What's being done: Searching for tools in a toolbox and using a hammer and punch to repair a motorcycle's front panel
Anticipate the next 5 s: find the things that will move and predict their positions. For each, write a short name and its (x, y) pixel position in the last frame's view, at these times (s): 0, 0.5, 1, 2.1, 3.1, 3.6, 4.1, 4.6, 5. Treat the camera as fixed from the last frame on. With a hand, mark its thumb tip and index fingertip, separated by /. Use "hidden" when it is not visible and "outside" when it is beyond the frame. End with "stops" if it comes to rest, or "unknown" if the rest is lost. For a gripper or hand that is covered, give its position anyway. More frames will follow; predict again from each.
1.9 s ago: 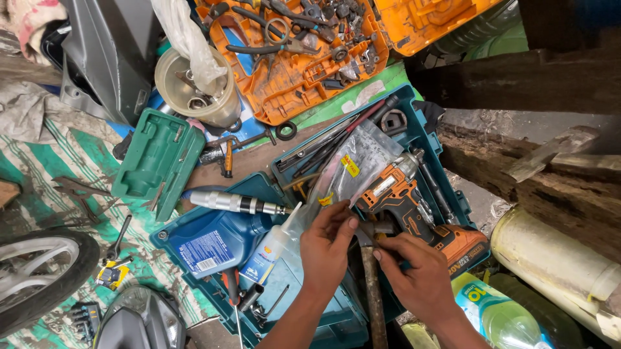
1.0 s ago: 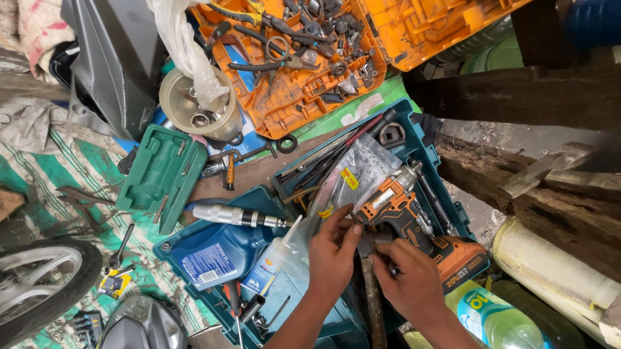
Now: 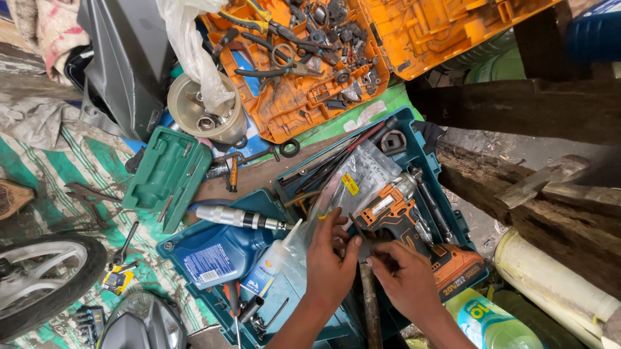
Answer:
thin dark metal punch: (363, 238) (408, 201) (394, 117) (394, 119) (395, 121) (396, 124) stops
left hand: (354, 238)/(340, 209) (317, 154)/(312, 140) (323, 125)/(310, 96) (361, 73)/(357, 78) (343, 102)/(356, 88) (315, 72)/(327, 56) (299, 25)/(308, 36) (352, 58)/(361, 59) (345, 34)/(346, 34)
right hand: (372, 259)/(372, 254) (395, 193)/(397, 195) (401, 132)/(407, 134) (395, 134)/(399, 140) (394, 138)/(399, 139) (397, 139)/(401, 142) stops

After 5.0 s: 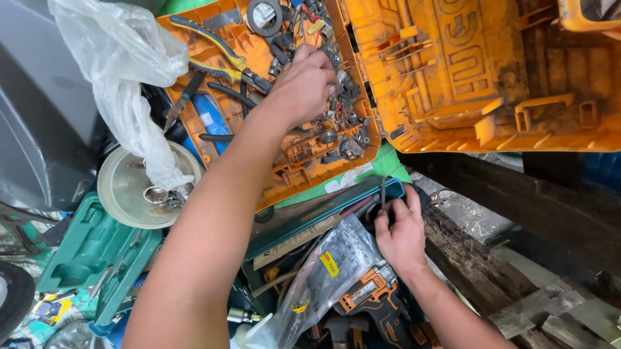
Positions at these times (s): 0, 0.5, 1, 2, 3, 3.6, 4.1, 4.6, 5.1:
claw hammer with wooden handle: (340, 333) (340, 333) (340, 333) (340, 333) (340, 333) (340, 333) (340, 333) (336, 336) outside
thin dark metal punch: (382, 195) (382, 196) (381, 197) (383, 197) (386, 194) (403, 175) outside outside outside
thin yellowish flexible hose: (274, 283) (274, 283) (274, 283) (274, 283) (274, 283) hidden hidden hidden outside
left hand: (335, 91)/(336, 89) (326, 101)/(347, 96) (318, 99)/(339, 83) (324, 70)/(326, 41) (280, 63)/(310, 43) outside outside outside outside
right hand: (385, 214)/(386, 217) (383, 214)/(385, 217) (384, 214)/(385, 218) (384, 216)/(386, 218) (385, 211)/(389, 211) (397, 194)/(399, 196) outside outside outside

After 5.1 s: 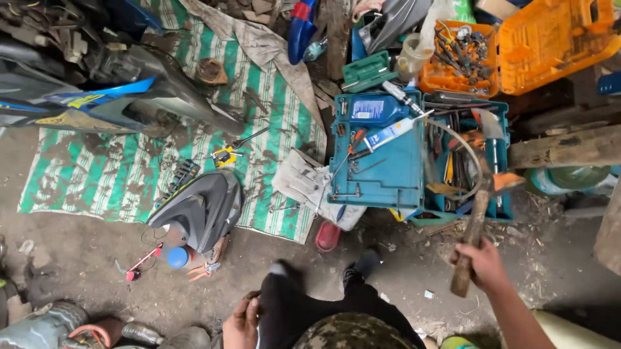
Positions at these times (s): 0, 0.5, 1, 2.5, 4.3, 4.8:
claw hammer with wooden handle: (475, 228) (453, 227) (490, 183) (466, 231) (179, 275) (142, 248)
thin dark metal punch: (263, 270) (168, 291) (241, 278) hidden hidden outside
thin yellowish flexible hose: (456, 136) (399, 162) (422, 143) (412, 152) hidden hidden
left hand: (255, 301)/(259, 293) (170, 292)/(178, 288) (244, 282)/(246, 273) (218, 286)/(219, 285) unknown
right hand: (456, 245)/(460, 237) (427, 243)/(440, 248) (471, 199)/(491, 200) (455, 197)/(465, 204) (137, 294)/(158, 288) (104, 261)/(121, 258)

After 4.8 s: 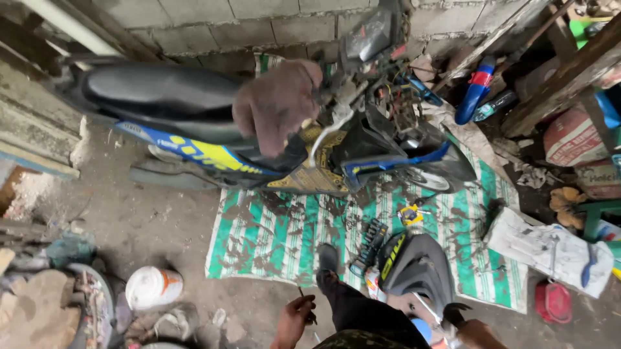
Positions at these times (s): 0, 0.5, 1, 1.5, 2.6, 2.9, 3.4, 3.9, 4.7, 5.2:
claw hammer with wooden handle: (458, 320) (410, 259) (381, 297) (375, 280) (366, 149) (377, 151) (359, 115) (359, 115) (327, 159) (311, 175)
thin dark metal punch: (305, 301) (343, 166) (330, 112) (348, 123) (346, 129) (356, 134) (348, 95) (357, 92) (361, 74) (366, 52)
left hand: (308, 307)/(315, 300) (349, 171)/(352, 168) (330, 113)/(318, 97) (342, 125)/(355, 120) (341, 127)/(355, 111) (289, 142)/(304, 140) (320, 50)/(331, 51) (355, 79)/(358, 84) (355, 75)/(360, 81) (365, 54)/(372, 58)
right hand: (458, 338)/(461, 334) (400, 270)/(405, 271) (364, 314)/(361, 305) (358, 283)/(362, 293) (346, 145)/(357, 145) (360, 145)/(368, 146) (347, 108)/(358, 109) (357, 103)/(361, 104) (324, 151)/(327, 152) (309, 165)/(312, 168)

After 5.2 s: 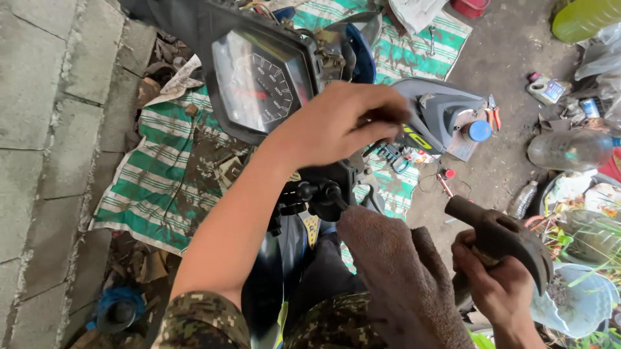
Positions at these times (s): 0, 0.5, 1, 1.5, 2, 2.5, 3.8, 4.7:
claw hammer with wooden handle: (485, 252) (468, 254) (463, 251) (466, 245) (466, 251) (464, 246) (466, 236) (468, 232)
thin dark metal punch: (380, 124) (331, 177) (407, 153) (410, 157) (405, 159) (404, 164) (403, 168) (401, 169)
left hand: (394, 130)/(407, 119) (332, 183)/(333, 180) (410, 164)/(426, 161) (408, 165)/(426, 165) (405, 168)/(422, 169) (404, 170)/(420, 177) (401, 172)/(419, 183) (400, 174)/(415, 183)
right hand: (458, 247)/(458, 242) (445, 262)/(444, 249) (437, 253)/(439, 248) (440, 251)/(440, 238) (455, 250)/(458, 239) (436, 257)/(447, 233) (432, 249)/(447, 223) (434, 246)/(448, 222)

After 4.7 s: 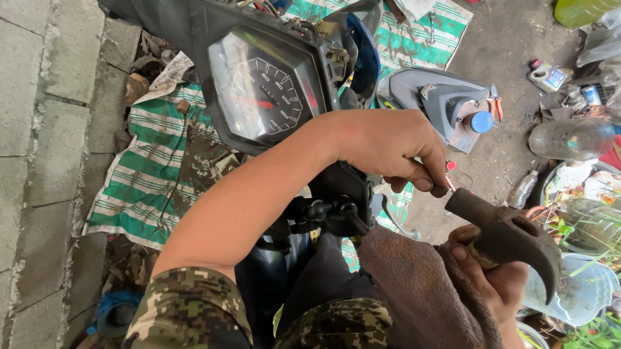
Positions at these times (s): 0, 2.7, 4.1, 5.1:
claw hammer with wooden handle: (493, 242) hidden (514, 243) (523, 234)
thin dark metal punch: (425, 180) (425, 166) (397, 147) (418, 152)
left hand: (424, 186)/(441, 196) (433, 170)/(440, 184) (420, 147)/(439, 139) (422, 153)/(443, 151)

